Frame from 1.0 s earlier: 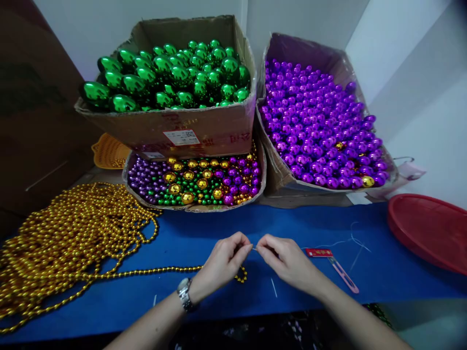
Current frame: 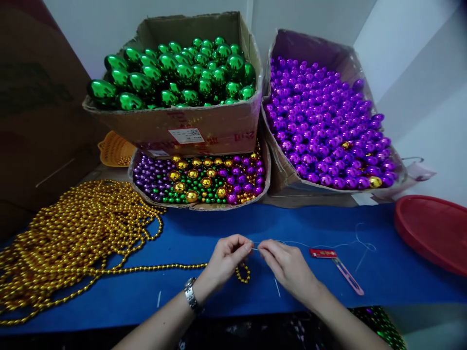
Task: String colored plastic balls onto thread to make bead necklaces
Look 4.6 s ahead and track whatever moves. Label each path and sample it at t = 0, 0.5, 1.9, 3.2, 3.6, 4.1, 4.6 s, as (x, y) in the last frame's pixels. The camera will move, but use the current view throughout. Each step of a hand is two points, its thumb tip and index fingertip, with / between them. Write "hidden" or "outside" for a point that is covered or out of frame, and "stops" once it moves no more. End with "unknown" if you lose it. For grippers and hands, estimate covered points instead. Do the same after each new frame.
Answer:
long gold bead strand: (80, 241) (76, 242) (80, 239) (89, 242) (85, 242) (89, 240) (102, 238)
short gold bead strand: (243, 274) (244, 277) (254, 247) (230, 295) (232, 298) (231, 297) (228, 293)
left hand: (254, 244)/(253, 252) (258, 252)/(254, 260) (246, 256)/(247, 247) (167, 297)/(165, 298) (158, 303)/(158, 304) (157, 302)/(156, 307) (163, 297)/(159, 303)
right hand: (263, 251)/(257, 249) (261, 248)/(253, 244) (304, 222)/(297, 223) (287, 287)/(289, 296) (285, 293)/(286, 298) (284, 291)/(287, 299) (286, 286)/(289, 296)

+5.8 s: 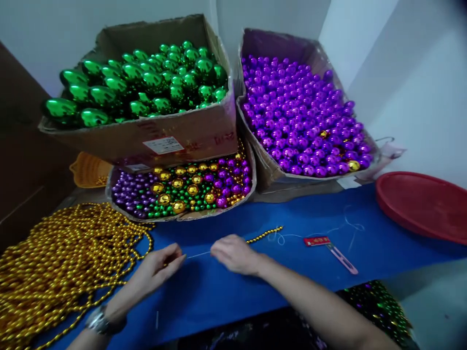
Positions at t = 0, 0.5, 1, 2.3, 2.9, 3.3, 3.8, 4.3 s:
long gold bead strand: (66, 267) (106, 252) (133, 242) (70, 260) (160, 239) stops
short gold bead strand: (261, 236) (318, 212) (318, 212) (318, 212) (319, 216) (319, 214) (319, 219) (322, 218)
pink thread snips: (342, 259) (342, 259) (340, 248) (260, 212) (273, 248) (398, 322) (443, 339) (389, 312)
right hand: (217, 255)/(217, 254) (346, 220)/(347, 213) (338, 254)/(335, 242) (257, 217)/(258, 210) (266, 248)/(264, 248) (375, 323)/(379, 336) outside/(412, 328) (386, 315)/(376, 312)

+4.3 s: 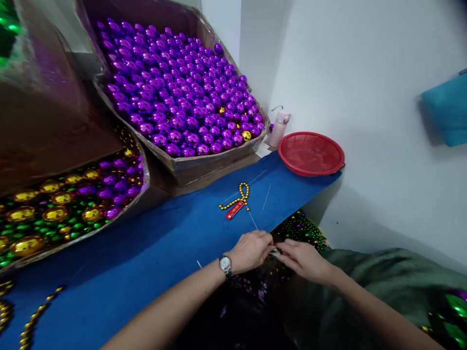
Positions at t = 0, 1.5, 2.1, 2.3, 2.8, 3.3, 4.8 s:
short gold bead strand: (241, 195) (214, 210) (213, 211) (212, 212) (209, 214) (209, 214) (205, 214)
pink thread snips: (279, 252) (277, 201) hidden hidden hidden (284, 209) (284, 209)
long beading needle: (266, 197) (266, 197) (266, 193) (256, 200) (250, 207) (194, 245) (188, 249)
left hand: (274, 248)/(270, 250) (152, 222)/(154, 226) (174, 235)/(181, 241) (173, 238)/(181, 245) (174, 240)/(181, 247) (174, 245)/(180, 249) (175, 239)/(178, 247)
right hand: (280, 255)/(278, 255) (272, 205)/(273, 198) (256, 210)/(254, 204) (247, 207)/(240, 204) (242, 212)/(239, 213) (194, 250)/(187, 249) (185, 255)/(179, 253)

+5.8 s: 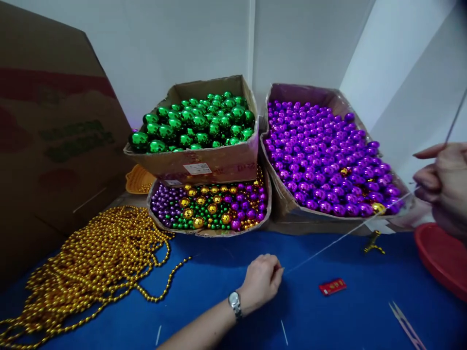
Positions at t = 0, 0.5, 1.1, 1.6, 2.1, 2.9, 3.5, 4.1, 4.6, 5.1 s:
short gold bead strand: (374, 243) (339, 255) stops
long beading needle: hidden hidden (309, 185) (255, 233) (256, 237) (259, 231) (260, 236) (256, 239) (257, 244) (258, 248)
small green bead: hidden hidden hidden (236, 213) (235, 215) (269, 244) (270, 244) (266, 246) (267, 249) (266, 254)
medium gold ball: hidden hidden hidden hidden hidden (235, 221) (236, 217) (240, 225) (242, 230) (242, 232)
left hand: (281, 270)/(280, 276) (230, 214)/(232, 220) (223, 226)/(227, 224) (236, 209)/(240, 208) (233, 209)/(239, 211) (238, 217)/(238, 214) (240, 223)/(241, 210) (246, 230)/(245, 218) (249, 236)/(245, 224) (250, 238)/(245, 226)

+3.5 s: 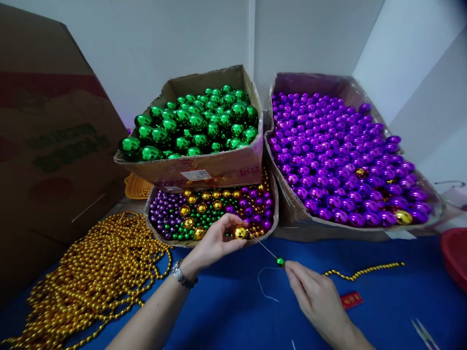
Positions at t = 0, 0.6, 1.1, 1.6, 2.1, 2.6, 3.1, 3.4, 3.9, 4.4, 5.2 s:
long beading needle: (269, 251) (264, 255) (265, 259) (266, 265) (265, 268) (265, 269) (257, 254) (254, 254) (250, 255) (239, 255) (243, 260)
small green bead: (280, 262) (276, 263) (277, 266) (276, 272) (276, 277) (271, 275) (275, 273) (273, 272) (270, 275) (260, 277) (263, 278)
medium gold ball: (241, 233) (247, 243) (249, 250) (248, 253) (247, 254) (253, 261) (265, 263) (262, 262) (260, 265) (249, 265) (251, 268)
small purple bead: hidden hidden hidden hidden hidden hidden hidden hidden hidden (214, 235) (233, 255)
left hand: (246, 241)/(247, 225) (253, 251)/(251, 234) (257, 258)/(252, 240) (258, 261)/(252, 243) (256, 263)/(252, 245) (264, 274)/(259, 252) (211, 220)/(216, 221) (213, 221)/(218, 220) (175, 223)/(180, 221) (209, 229)/(214, 223) (238, 260)/(238, 246)
right hand: (292, 274)/(282, 270) (289, 274)/(280, 266) (289, 277)/(279, 269) (288, 281)/(278, 274) (286, 284)/(276, 278) (283, 287)/(270, 278) (286, 285)/(275, 278) (283, 284)/(273, 277) (280, 288)/(271, 280) (272, 289)/(260, 281) (274, 291)/(265, 284)

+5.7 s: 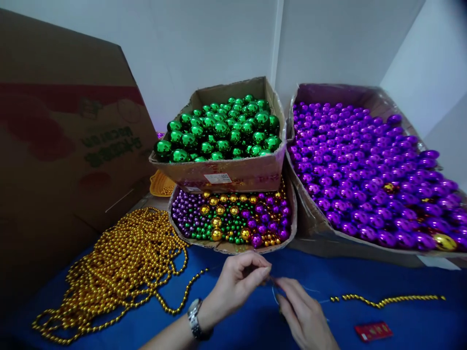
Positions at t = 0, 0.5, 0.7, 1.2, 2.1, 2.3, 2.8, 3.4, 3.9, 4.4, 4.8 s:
long beading needle: (271, 279) (266, 272) (265, 269) (259, 270) (262, 268) (261, 270) (260, 274) (268, 283) stops
medium gold ball: (273, 294) (280, 320) (280, 319) hidden hidden (277, 320) (277, 325) (279, 322) (280, 323) (280, 322) (279, 319)
small purple bead: (261, 281) (271, 306) (272, 305) (268, 308) (269, 310) (271, 320) (271, 325) (271, 317) (270, 317) (270, 317) (270, 312)
large green ball: hidden hidden (175, 150) (226, 199) (236, 232) (237, 242) (233, 241) (248, 265) stops
left hand: (268, 270)/(271, 275) (194, 154)/(182, 148) (188, 153)/(181, 142) (203, 169)/(201, 154) (233, 227)/(236, 219) (233, 235)/(236, 223) (241, 254)/(235, 228) (251, 276)/(244, 242) (251, 280)/(244, 245) (253, 280)/(245, 245) (252, 276)/(244, 244)
right hand: (284, 299)/(275, 284) (284, 298)/(271, 296) (281, 299)/(269, 289) (276, 299)/(264, 289) (279, 304)/(267, 290) (280, 307)/(269, 295) (280, 310)/(268, 298) (281, 304)/(271, 296) (280, 303)/(271, 295) (281, 302)/(271, 293) (283, 304)/(270, 290)

